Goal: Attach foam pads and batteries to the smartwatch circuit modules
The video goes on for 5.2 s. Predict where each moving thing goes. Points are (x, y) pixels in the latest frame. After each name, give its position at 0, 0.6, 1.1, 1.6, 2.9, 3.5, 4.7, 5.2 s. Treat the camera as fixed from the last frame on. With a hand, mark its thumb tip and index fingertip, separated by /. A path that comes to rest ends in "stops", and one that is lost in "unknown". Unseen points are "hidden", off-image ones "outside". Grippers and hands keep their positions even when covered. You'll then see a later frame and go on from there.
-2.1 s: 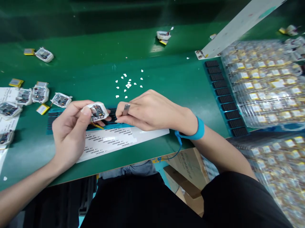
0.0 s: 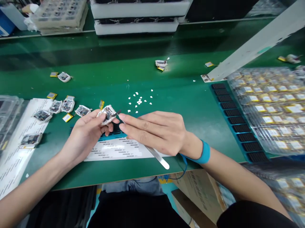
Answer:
metal tweezers: (156, 156) (145, 170) (143, 178) (145, 171) (136, 167) (134, 170) (137, 143) (137, 148)
white smartwatch module with battery: (108, 115) (108, 122) (110, 125) (109, 120) (70, 85) stops
white smartwatch module with battery: (64, 77) (64, 77) (64, 77) (64, 77) (33, 79) (39, 85) (112, 129) (114, 132)
left hand: (129, 112)/(132, 115) (132, 119)/(125, 124) (134, 121)/(123, 128) (134, 119)/(125, 124) (74, 67)/(73, 69) (84, 78)/(73, 74) (139, 127)/(144, 119) (139, 129)/(142, 121)
right hand: (150, 132)/(142, 125) (141, 144)/(133, 139) (139, 150)/(135, 143) (141, 146)/(134, 139) (140, 151)/(137, 145) (140, 151)/(139, 144) (146, 129)/(146, 124) (148, 129)/(146, 127)

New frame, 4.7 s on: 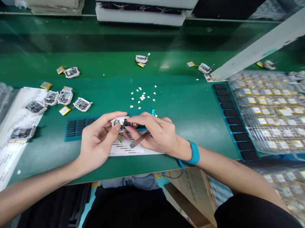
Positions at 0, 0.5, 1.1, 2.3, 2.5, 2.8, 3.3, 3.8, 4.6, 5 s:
metal tweezers: (140, 139) (140, 144) (140, 143) (139, 145) (140, 147) (143, 106) (145, 99) (141, 139) (140, 138) (146, 123)
white smartwatch module with battery: (121, 124) (121, 126) (117, 132) (119, 136) (120, 134) (119, 134) (121, 134) (121, 132) (122, 133) (123, 141)
left hand: (142, 123)/(147, 114) (142, 125)/(145, 116) (145, 125)/(147, 122) (148, 126)/(148, 129) (148, 125)/(147, 127) (146, 124)/(146, 127) (146, 125)/(145, 128) (145, 125)/(141, 123) (144, 129)/(139, 129) (149, 140)/(146, 133)
right hand: (148, 125)/(149, 119) (151, 125)/(149, 123) (147, 139)/(149, 127) (156, 126)/(146, 124) (158, 127)/(148, 122) (173, 103)/(154, 95) (161, 100)/(160, 98) (157, 122)/(148, 121) (153, 127)/(143, 125) (146, 138)/(149, 133)

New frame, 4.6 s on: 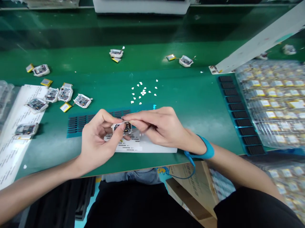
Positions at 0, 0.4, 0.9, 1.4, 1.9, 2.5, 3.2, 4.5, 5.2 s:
metal tweezers: (142, 133) (147, 118) (160, 104) (149, 122) (150, 123) (161, 101) (158, 102) (155, 112) (156, 126)
white smartwatch module with battery: (122, 128) (124, 136) (130, 146) (130, 136) (131, 136) (134, 131) (134, 131) (136, 139) (136, 141)
left hand: (145, 125)/(140, 125) (150, 136)/(147, 129) (151, 141)/(159, 140) (152, 136)/(156, 136) (151, 133)/(154, 134) (153, 135)/(157, 127) (154, 137)/(161, 122) (150, 136)/(157, 132) (151, 136)/(157, 133)
right hand: (154, 122)/(144, 120) (147, 133)/(150, 129) (163, 103)/(164, 119) (158, 129)/(169, 139) (160, 133)/(167, 142) (165, 102)/(163, 113) (162, 104)/(162, 116) (163, 120)/(159, 121) (165, 120)/(162, 125)

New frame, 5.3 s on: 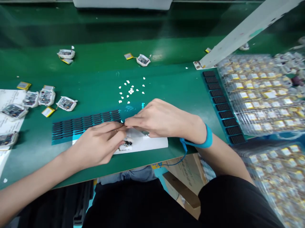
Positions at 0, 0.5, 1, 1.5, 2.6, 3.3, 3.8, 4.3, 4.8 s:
metal tweezers: (142, 131) (149, 131) (155, 157) (143, 166) (133, 173) (143, 170) (145, 154) (133, 153) (132, 157)
white smartwatch module with battery: (125, 144) (123, 160) (81, 102) (88, 110) (98, 119) (94, 114) (86, 110) (9, 62) (9, 62)
white smartwatch module with battery: (66, 54) (66, 54) (66, 54) (66, 54) (66, 54) (66, 54) (66, 54) outside (22, 82)
left hand: (140, 137)/(146, 134) (136, 146)/(143, 151) (114, 105)/(117, 110) (120, 106)/(106, 110) (122, 115)/(110, 123) (124, 110)/(119, 98) (125, 110)/(109, 100) (66, 47)/(62, 42) (86, 76)/(87, 79)
right hand: (155, 120)/(155, 125) (152, 109)/(141, 111) (141, 127)/(134, 121) (135, 135)/(129, 128) (133, 141)/(126, 132) (137, 134)/(127, 128) (141, 122)/(130, 114) (138, 124)/(127, 118) (139, 125)/(128, 119)

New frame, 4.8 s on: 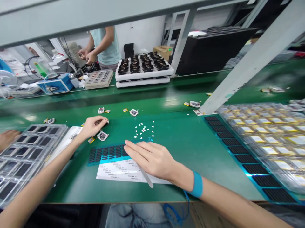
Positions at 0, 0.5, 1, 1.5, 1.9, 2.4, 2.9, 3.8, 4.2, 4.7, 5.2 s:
metal tweezers: (146, 177) (148, 171) (150, 165) (140, 155) (142, 161) (137, 167) (136, 165) (139, 168) (143, 152) (137, 172) (141, 159)
white smartwatch module with battery: (101, 122) (106, 123) (112, 125) (117, 126) stops
white smartwatch module with battery: (134, 112) (133, 116) (123, 124) (127, 151) (129, 152) (129, 153) (128, 153) (131, 154) (131, 152) (132, 154) (135, 153)
left hand: (126, 118)/(125, 119) (152, 113)/(152, 108) (143, 117)/(143, 120) (150, 150)/(154, 147) (148, 150)/(155, 146) (147, 151)/(156, 145) (146, 149)/(152, 152) (149, 151)/(151, 156) (147, 149)/(149, 148) (148, 153)/(146, 155) (149, 162)/(146, 159)
right hand: (153, 152)/(146, 147) (150, 151)/(148, 144) (160, 146)/(152, 143) (155, 149)/(154, 146) (156, 153)/(153, 152) (160, 152)/(153, 152) (156, 151)/(151, 155) (158, 153)/(152, 150) (163, 138)/(152, 136) (157, 154)/(154, 153) (150, 157)/(151, 156)

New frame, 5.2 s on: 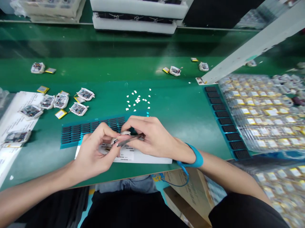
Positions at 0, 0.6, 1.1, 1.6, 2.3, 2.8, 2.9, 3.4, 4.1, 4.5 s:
metal tweezers: (130, 139) (137, 110) (138, 117) (139, 116) (140, 116) (140, 116) (139, 117) (155, 99) (146, 112) (146, 113)
white smartwatch module with battery: (120, 138) (123, 144) (129, 148) (129, 149) (128, 149) (128, 149) (129, 149) (119, 138) (123, 137) (124, 138)
left hand: (140, 141)/(137, 139) (143, 143)/(144, 141) (143, 148)/(151, 149) (145, 147)/(152, 147) (145, 147)/(152, 147) (145, 147)/(154, 147) (146, 147)/(154, 146) (142, 137)/(141, 132) (145, 142)/(150, 126) (145, 142)/(151, 127)
right hand: (142, 137)/(143, 134) (148, 115)/(160, 130) (148, 118)/(155, 134) (149, 121)/(153, 133) (150, 124)/(154, 133) (149, 126)/(154, 135) (149, 127)/(154, 135) (167, 95)/(165, 105) (152, 115)/(151, 124) (150, 117)/(150, 124)

